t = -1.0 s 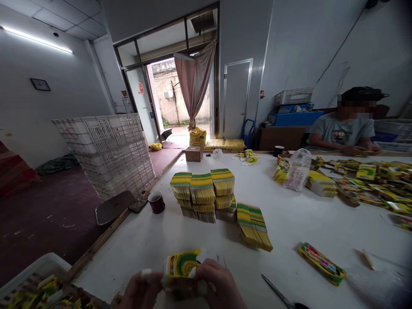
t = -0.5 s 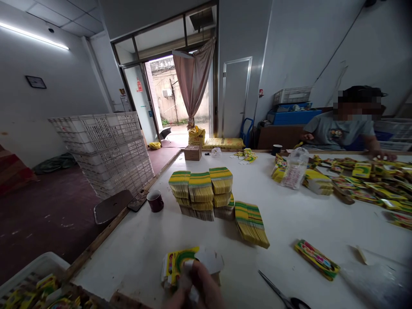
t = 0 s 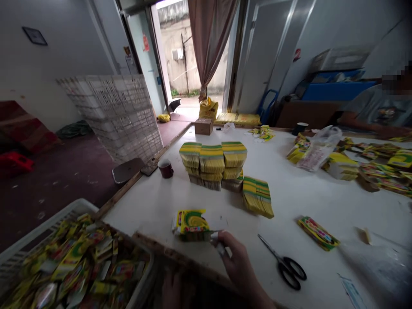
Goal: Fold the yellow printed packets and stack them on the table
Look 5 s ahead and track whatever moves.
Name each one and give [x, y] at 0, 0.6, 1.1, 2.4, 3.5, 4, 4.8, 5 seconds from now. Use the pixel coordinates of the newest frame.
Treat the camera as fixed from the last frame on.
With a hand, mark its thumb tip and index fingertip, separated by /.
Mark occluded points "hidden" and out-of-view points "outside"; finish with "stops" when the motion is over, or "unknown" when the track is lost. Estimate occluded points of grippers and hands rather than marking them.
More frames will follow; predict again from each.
yellow printed packet: hidden [183, 296] [171, 307] outside [171, 299] [178, 279] [186, 268] [190, 270]
left hand: [185, 284]/[182, 269] [175, 284]/[179, 276] [164, 295]/[144, 277] outside [163, 304]/[152, 277] [169, 276]/[160, 263] [179, 264]/[168, 256] [182, 270]/[174, 261]
right hand: [219, 245]/[213, 243] outside/[186, 281] [175, 304]/[171, 297] outside/[185, 303] outside/[185, 301] [196, 291]/[187, 282] [200, 280]/[195, 271] [202, 276]/[201, 248]

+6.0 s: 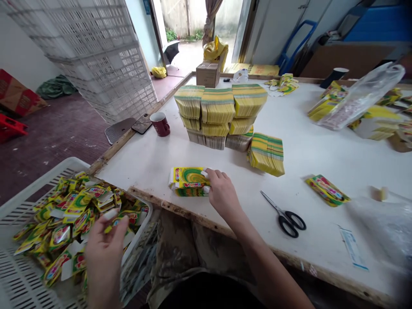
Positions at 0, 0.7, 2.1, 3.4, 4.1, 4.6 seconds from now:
yellow printed packet: [192, 176] [166, 216] [197, 228] [184, 225] [173, 223] hidden
left hand: [128, 220]/[114, 212] [135, 228]/[176, 200] [200, 247]/[199, 219] [177, 219]/[165, 205] [162, 222]/[152, 214] [134, 218]/[124, 211]
right hand: [214, 186]/[203, 173] [181, 238]/[180, 216] [194, 237]/[186, 207] [200, 235]/[195, 210] [202, 214]/[193, 202] [210, 183]/[203, 170]

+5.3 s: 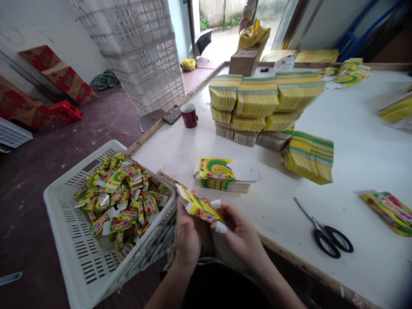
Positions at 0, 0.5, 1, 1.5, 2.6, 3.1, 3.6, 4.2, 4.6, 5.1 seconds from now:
yellow printed packet: [199, 205] [212, 216] [223, 227] [217, 218] [213, 212] [199, 209] hidden hidden hidden hidden
yellow printed packet: [217, 168] [217, 168] [217, 168] [217, 168] [217, 168] [217, 168] [217, 166] [189, 211] [213, 212] [220, 224]
left hand: [180, 208]/[198, 193] [221, 244]/[206, 197] [220, 239]/[223, 207] [218, 224]/[200, 196] [205, 207]/[197, 197] [183, 204]/[176, 197] [169, 198]/[160, 191] [172, 216]/[195, 198] [192, 237]/[189, 190] [217, 230]/[216, 204]
right hand: [211, 222]/[209, 208] [230, 225]/[217, 225] [225, 215]/[210, 201] [229, 221]/[224, 196] [224, 221]/[234, 187] [229, 206]/[226, 189] [235, 178]/[228, 164] [200, 232]/[201, 210] [238, 216]/[221, 215] [225, 214]/[216, 197]

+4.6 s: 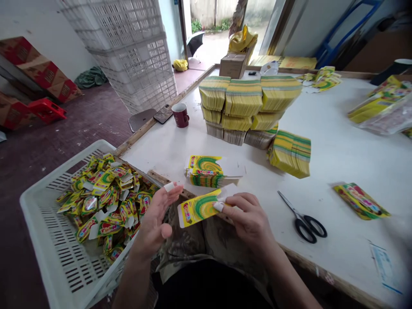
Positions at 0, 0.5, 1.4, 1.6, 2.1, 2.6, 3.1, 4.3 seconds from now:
yellow printed packet: [203, 207] [210, 218] [204, 208] [199, 210] [199, 211] [199, 212] [201, 212] hidden
left hand: [182, 230]/[180, 187] [207, 225]/[206, 199] [206, 218]/[188, 197] [199, 213]/[187, 194] [195, 206]/[188, 193] stops
right hand: [226, 209]/[211, 209] [214, 208]/[207, 193] [217, 211]/[223, 185] [215, 219]/[216, 189] [214, 219]/[206, 200] [218, 223]/[209, 216] [216, 225]/[211, 204] [226, 178]/[219, 160]

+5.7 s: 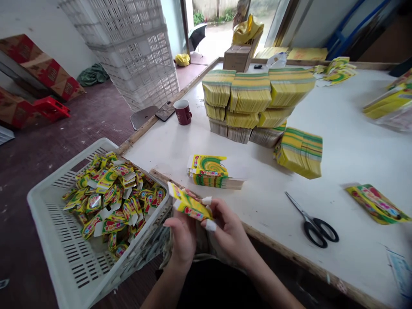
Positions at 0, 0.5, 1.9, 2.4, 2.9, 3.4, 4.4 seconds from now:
yellow printed packet: [190, 204] [205, 218] [204, 211] [206, 208] [179, 200] hidden hidden
yellow printed packet: [210, 165] [210, 165] [210, 165] [210, 165] [210, 165] [209, 163] [199, 227]
left hand: [168, 211]/[195, 197] [205, 237]/[193, 189] [198, 208]/[187, 193] [199, 204]/[193, 193] [169, 201]/[160, 196] [168, 197]/[158, 190] [178, 234]/[179, 191]
right hand: [205, 220]/[202, 205] [228, 217]/[213, 224] [215, 222]/[210, 205] [216, 218]/[222, 190] [219, 201]/[215, 183] [231, 177]/[224, 160] [225, 219]/[209, 219]

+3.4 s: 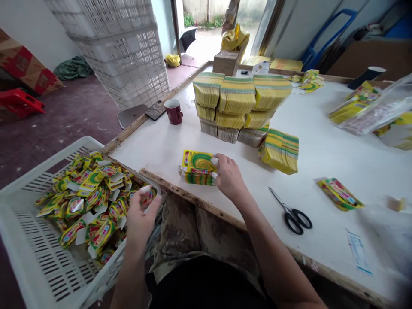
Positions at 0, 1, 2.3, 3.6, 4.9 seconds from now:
yellow printed packet: [200, 161] [191, 222] [201, 203] [198, 215] [202, 209]
left hand: [159, 197]/[149, 189] [171, 229]/[171, 189] [196, 210]/[182, 193] [192, 206]/[184, 198] [194, 213]/[186, 203]
right hand: [220, 174]/[214, 159] [216, 213]/[201, 215] [219, 213]/[213, 196] [212, 227]/[208, 217] [220, 201]/[215, 186]

